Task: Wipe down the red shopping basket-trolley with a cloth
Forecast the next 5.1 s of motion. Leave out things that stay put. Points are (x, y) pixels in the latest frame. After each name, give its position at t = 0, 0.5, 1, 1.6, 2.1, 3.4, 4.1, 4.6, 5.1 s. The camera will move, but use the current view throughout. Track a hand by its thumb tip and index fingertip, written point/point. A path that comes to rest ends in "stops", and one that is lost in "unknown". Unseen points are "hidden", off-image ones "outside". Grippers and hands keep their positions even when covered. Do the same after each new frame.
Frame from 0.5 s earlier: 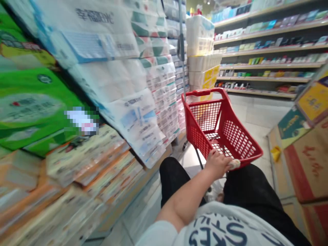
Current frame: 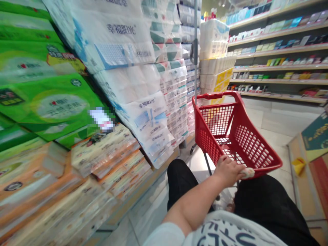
red shopping basket-trolley: (231, 137) (226, 133) (230, 134) (234, 133) (235, 136) (229, 128) stops
small white cloth: (247, 173) (239, 169) (254, 156) (244, 172) (231, 175) (224, 159) (225, 160) (225, 160) (229, 161)
left hand: (247, 177)/(243, 169) (234, 170)/(238, 160) (232, 166)/(233, 159) (232, 166)/(234, 159) (184, 218)/(170, 206) (222, 157)/(228, 152) (212, 158)/(221, 149) stops

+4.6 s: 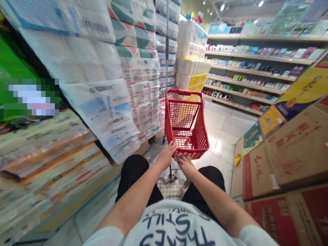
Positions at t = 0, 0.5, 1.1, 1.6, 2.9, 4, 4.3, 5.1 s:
red shopping basket-trolley: (186, 128) (186, 128) (185, 130) (185, 130) (194, 134) stops
small white cloth: (181, 156) (183, 157) (185, 149) (175, 149) (181, 157) (187, 163) (185, 162) (186, 156)
left hand: (169, 155)/(178, 147) (169, 155)/(178, 147) (168, 155)/(176, 147) (157, 153)/(166, 144) (169, 158)/(178, 149) (168, 158)/(179, 149) (168, 157)/(178, 148) (167, 153)/(172, 143)
right hand: (178, 162)/(174, 160) (185, 161)/(180, 159) (187, 150)/(184, 144) (178, 155)/(173, 147) (182, 165)/(177, 161) (186, 170)/(182, 163) (187, 168)/(183, 162) (190, 160)/(185, 153)

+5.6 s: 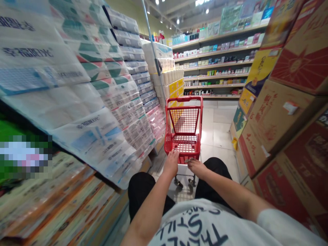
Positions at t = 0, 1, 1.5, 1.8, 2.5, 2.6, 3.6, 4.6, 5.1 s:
red shopping basket-trolley: (183, 133) (181, 136) (182, 135) (181, 136) (181, 135) (181, 136) (183, 136) (189, 137) (190, 137)
small white cloth: (190, 161) (177, 157) (185, 165) (181, 168) (178, 162) (177, 158) (170, 164) (179, 161) (178, 163)
left hand: (174, 162)/(179, 152) (167, 163)/(173, 154) (167, 164)/(173, 155) (167, 164)/(172, 155) (167, 164)/(172, 155) (167, 164)/(172, 155) (160, 162)/(165, 158) (168, 165)/(176, 156) (168, 167)/(174, 154)
right hand: (188, 166)/(186, 166) (179, 160)/(177, 156) (182, 171)/(182, 172) (180, 173)/(180, 174) (178, 168)/(175, 167) (179, 166)/(174, 164) (173, 172)/(168, 164) (181, 167)/(176, 164) (183, 171)/(176, 168)

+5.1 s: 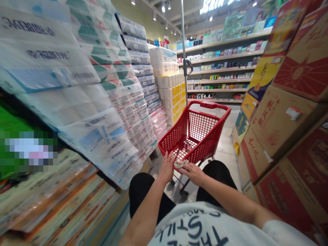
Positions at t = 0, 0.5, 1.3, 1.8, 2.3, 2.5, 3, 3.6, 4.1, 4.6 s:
small white cloth: (180, 164) (181, 169) (182, 163) (181, 154) (180, 156) (186, 147) (181, 151) (180, 151) (179, 152) (169, 158)
left hand: (170, 168)/(176, 155) (170, 167)/(176, 155) (169, 166)/(175, 155) (178, 163)/(179, 157) (173, 165)/(177, 161) (171, 162)/(173, 159) (166, 162)/(170, 157) (166, 160)/(168, 159) (164, 160)/(166, 158) (154, 159)/(157, 160)
right hand: (185, 172)/(178, 169) (185, 176)/(179, 173) (187, 169)/(180, 163) (183, 159)/(180, 152) (180, 158)/(181, 157) (186, 149)/(186, 149) (186, 155)/(179, 149) (184, 155)/(179, 149) (184, 157)/(177, 149) (175, 161)/(167, 155)

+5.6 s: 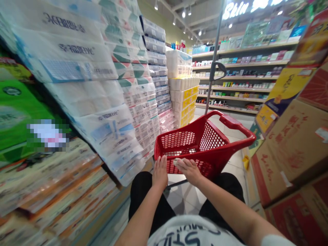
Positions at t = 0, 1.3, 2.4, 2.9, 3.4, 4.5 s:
small white cloth: (177, 163) (178, 166) (177, 160) (181, 159) (190, 151) (210, 145)
left hand: (163, 169)/(166, 156) (163, 168)/(166, 155) (164, 168)/(166, 155) (164, 169)/(166, 155) (169, 166)/(172, 154) (172, 166)/(177, 153)
right hand: (181, 169)/(175, 164) (179, 168)/(175, 166) (183, 163)/(176, 157) (188, 160)/(181, 156) (196, 155)/(189, 151) (212, 145)/(211, 146)

